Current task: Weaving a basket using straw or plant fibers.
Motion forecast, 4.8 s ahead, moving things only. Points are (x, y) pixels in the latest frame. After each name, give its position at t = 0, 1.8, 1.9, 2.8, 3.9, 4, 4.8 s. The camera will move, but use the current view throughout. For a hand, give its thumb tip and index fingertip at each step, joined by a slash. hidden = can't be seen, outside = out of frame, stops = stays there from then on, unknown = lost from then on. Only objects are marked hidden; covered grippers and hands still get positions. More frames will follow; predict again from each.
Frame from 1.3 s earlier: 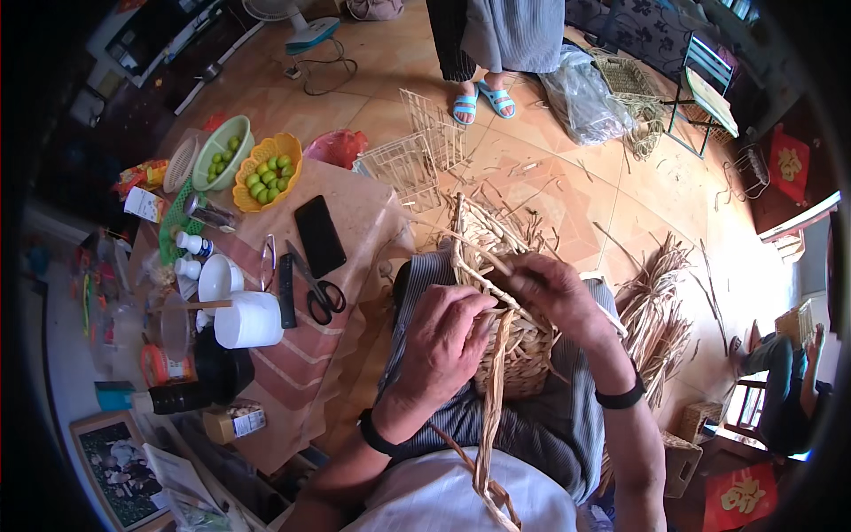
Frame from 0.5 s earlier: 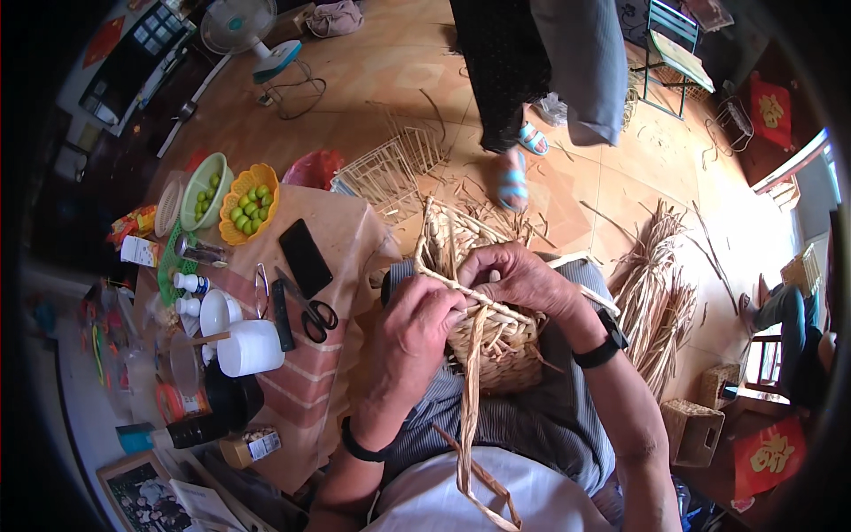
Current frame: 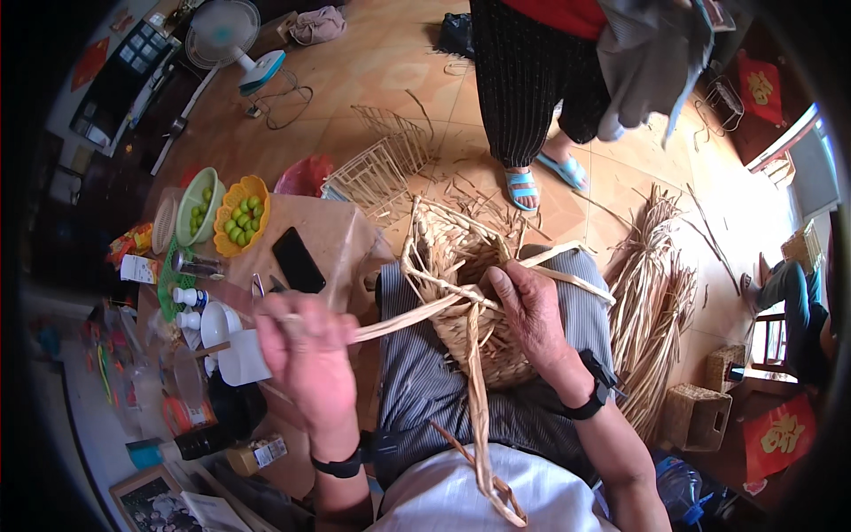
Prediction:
woven straw basket: (472, 313) (485, 333) (486, 346) (484, 311) (458, 309) (465, 321) (473, 316)
long straw strand: (392, 323) (326, 288) (322, 287) (522, 280) (455, 298) stops
long straw strand: (479, 419) (323, 387) (325, 387) (312, 369) (387, 399) (389, 401) (345, 378)
left hand: (294, 319)/(288, 312) (429, 308)/(422, 297) (427, 320)/(420, 304) (409, 293)/(402, 284) (446, 324)/(447, 314) (445, 328)/(448, 319) (432, 313)/(427, 304)
right hand: (489, 275)/(502, 291) (386, 295)/(383, 270) (394, 303)/(386, 273) (591, 246)/(575, 258) (458, 288)/(453, 275) (457, 290)/(453, 275) (473, 284)/(461, 281)

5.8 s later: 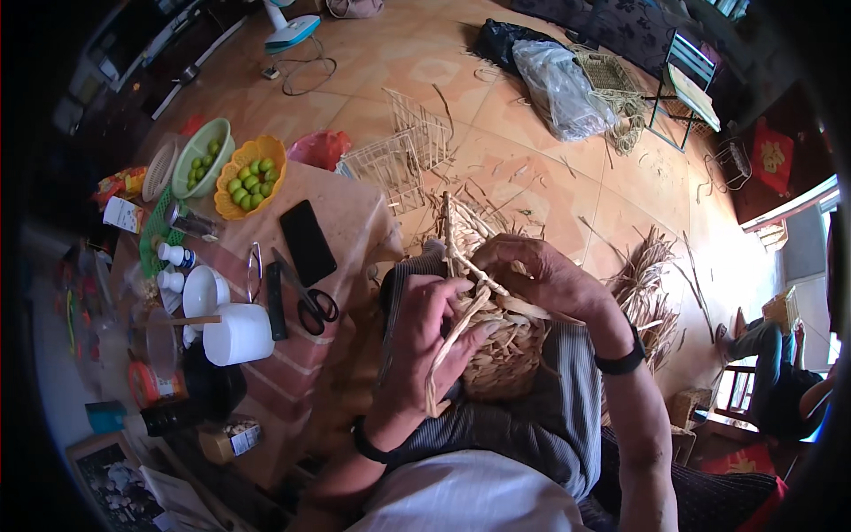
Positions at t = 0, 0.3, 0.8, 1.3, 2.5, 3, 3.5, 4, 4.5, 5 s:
woven straw basket: (499, 332) (497, 331) (499, 328) (494, 323) (487, 321) (494, 319) (494, 319) (494, 319) (487, 324) (494, 285)
long straw strand: (535, 311) (535, 311) (535, 311) (535, 311) (535, 311) (563, 314) (584, 173) (447, 201) (417, 205) (310, 379)
long straw strand: (441, 356) (474, 324) (518, 257) (499, 225) (329, 286) (367, 289) (363, 270) (398, 274) (400, 285) (393, 261)
left hand: (485, 323)/(467, 285) (493, 314)/(465, 297) (496, 311)/(468, 304) (460, 299)/(461, 283) (236, 280)/(243, 280) (301, 267)/(276, 245) (435, 305)/(418, 282) (426, 279)/(442, 301) (418, 291)/(430, 305) (410, 356)/(417, 350)
right hand: (494, 276)/(475, 264) (500, 276)/(489, 267) (547, 241)/(536, 240) (506, 263)/(490, 257) (476, 287)/(468, 290) (572, 322)/(577, 311) (425, 299)/(426, 283) (518, 252)/(524, 234) (494, 313)/(500, 287) (417, 327)/(422, 315)

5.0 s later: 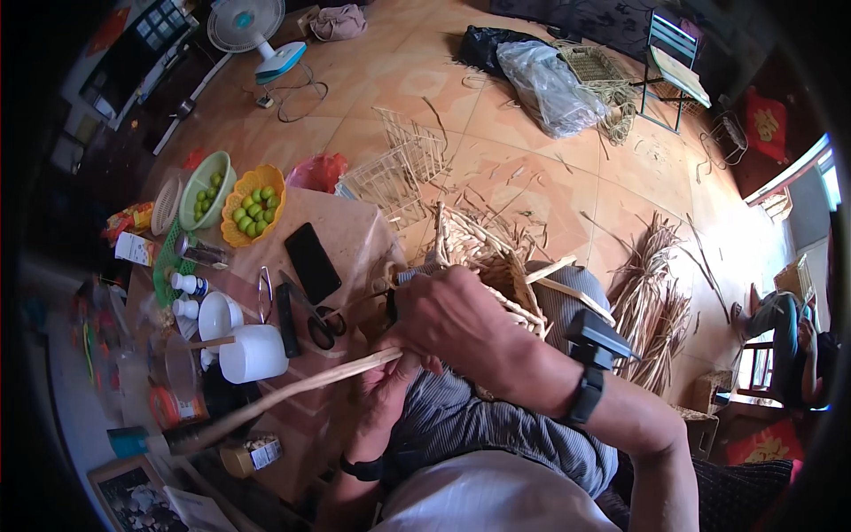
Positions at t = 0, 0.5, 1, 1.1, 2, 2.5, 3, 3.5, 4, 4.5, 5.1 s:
woven straw basket: (489, 286) (489, 286) (490, 322) (494, 325) (491, 325) (486, 324) (493, 321) (508, 297) (520, 329) (535, 329) (535, 329)
long straw strand: (312, 382) (333, 346) (327, 276) (329, 262) (484, 191) (542, 192) (510, 281) (485, 297) (470, 342) (416, 319) (495, 342)
long straw strand: (391, 273) (363, 252) (538, 320) (538, 324) (554, 333) (579, 325) (559, 348) (620, 266) (602, 271) (622, 268) (375, 306)
left hand: (414, 361)/(421, 355) (402, 323)/(411, 317) (475, 278)/(453, 258) (482, 272)/(458, 257) (456, 271)/(463, 266) (443, 278)/(447, 272) (431, 276)/(438, 270) (461, 331)/(449, 333) (366, 329)/(394, 326) (345, 314)/(375, 329) (494, 333)/(523, 305)
right hand: (419, 333)/(423, 321) (433, 291)/(446, 284) (579, 305)/(555, 338) (581, 308)/(556, 339) (589, 329)/(558, 349) (617, 331)/(590, 328) (502, 301)/(505, 290) (580, 242)/(583, 270) (563, 258)/(573, 282) (605, 276)/(599, 251) (413, 378)/(433, 361)

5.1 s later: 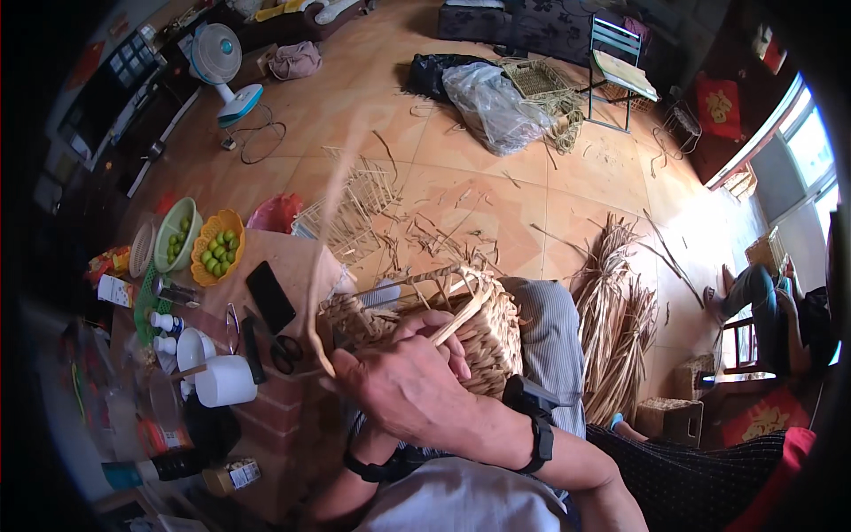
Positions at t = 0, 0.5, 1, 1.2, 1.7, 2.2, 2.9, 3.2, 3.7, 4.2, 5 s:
woven straw basket: (452, 326) (452, 326) (452, 326) (452, 326) (452, 326) (445, 341) (415, 345) (415, 345) (433, 341) stops
long straw strand: (386, 343) (361, 358) (359, 359) (355, 360) (323, 337) (348, 319) (344, 340) (365, 288) (579, 360) (483, 222) (480, 217)
long straw strand: (314, 326) (323, 427) (410, 437) (407, 437) (363, 389) (372, 371) (377, 400) (366, 391) (385, 323) (425, 367) (420, 270)
left hand: (415, 342)/(444, 315) (437, 350)/(451, 334) (444, 379)/(433, 344) (442, 393)/(434, 353) (399, 349)/(422, 348) (398, 339)/(421, 355) (426, 360)/(439, 362) (414, 355)/(427, 348) (433, 281)/(427, 272) (454, 295)/(443, 252) (436, 308)/(418, 295)
right hand: (351, 388)/(369, 372) (349, 419)/(357, 387) (405, 364)/(391, 333) (403, 350)/(395, 324) (446, 310)/(446, 291) (493, 319)/(498, 295) (443, 327)/(440, 306) (422, 319)/(427, 293) (485, 311)/(477, 285) (472, 319)/(473, 297) (473, 276)/(485, 269)

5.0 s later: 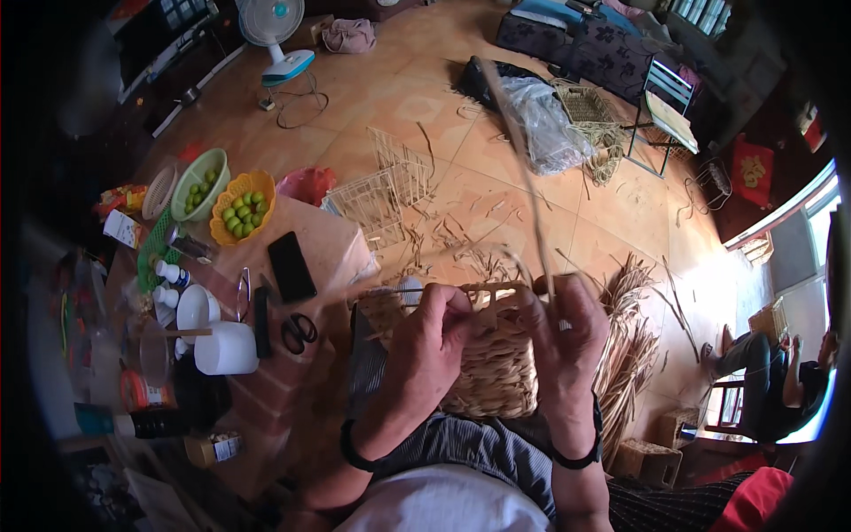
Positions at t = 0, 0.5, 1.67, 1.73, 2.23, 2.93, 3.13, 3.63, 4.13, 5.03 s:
woven straw basket: (472, 356) (470, 359) (457, 343) (457, 343) (457, 343) (457, 343) (457, 343) (457, 343) (455, 356) (448, 355)
long straw strand: (540, 239) (625, 260) (612, 270) (553, 264) (310, 389) (371, 412) (369, 412) (370, 396) (348, 247) (592, 305)
long straw strand: (465, 279) (492, 302) (373, 337) (370, 337) (346, 337) (347, 343) (345, 345) (402, 274) (501, 270) (517, 281)
left hand: (473, 319)/(459, 304) (464, 332)/(461, 312) (328, 327)/(337, 322) (329, 335)/(335, 328) (390, 400)/(382, 388) (443, 384)/(441, 374) (439, 378)/(441, 373) (435, 351)/(456, 367) (473, 292)/(459, 281) (463, 309)/(462, 286)
right hand: (522, 296)/(534, 292) (601, 291)/(568, 308) (545, 322)/(533, 328) (456, 350)/(472, 339) (334, 395)/(336, 376) (417, 352)/(400, 313) (415, 355)/(394, 312) (477, 296)/(485, 272) (504, 347)/(505, 316) (529, 332)/(517, 324)

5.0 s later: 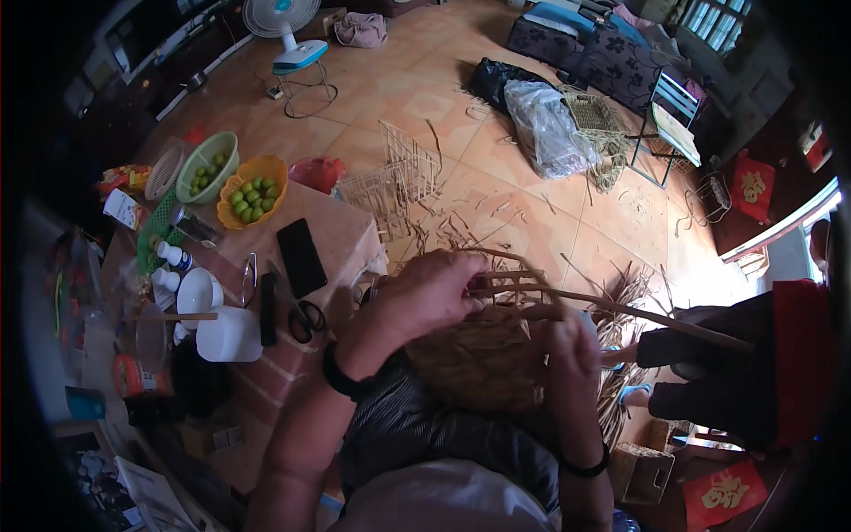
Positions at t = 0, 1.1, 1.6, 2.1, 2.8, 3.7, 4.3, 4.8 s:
woven straw basket: (468, 346) (485, 347) (486, 345) (476, 342) (476, 342) (476, 342) (479, 343) (484, 347)
long straw strand: (605, 305) (561, 280) (546, 291) (474, 304) (369, 346) (410, 326) (418, 332) (418, 332)
long straw strand: (539, 277) (586, 321) (589, 327) (589, 335) (594, 327) (327, 394) (361, 389) (361, 389)
left hand: (482, 302)/(482, 280) (439, 298)/(455, 273) (469, 320)/(470, 302) (416, 309)/(417, 300) (371, 349)/(361, 346) (369, 268)/(374, 245) (485, 326)/(491, 299) (487, 327)/(499, 301)
right hand: (549, 325)/(536, 318) (562, 319)/(541, 321) (562, 320)/(544, 326) (571, 322)/(550, 328) (575, 318)/(555, 321) (351, 385)/(357, 380) (409, 421)/(397, 410) (531, 332)/(535, 306)

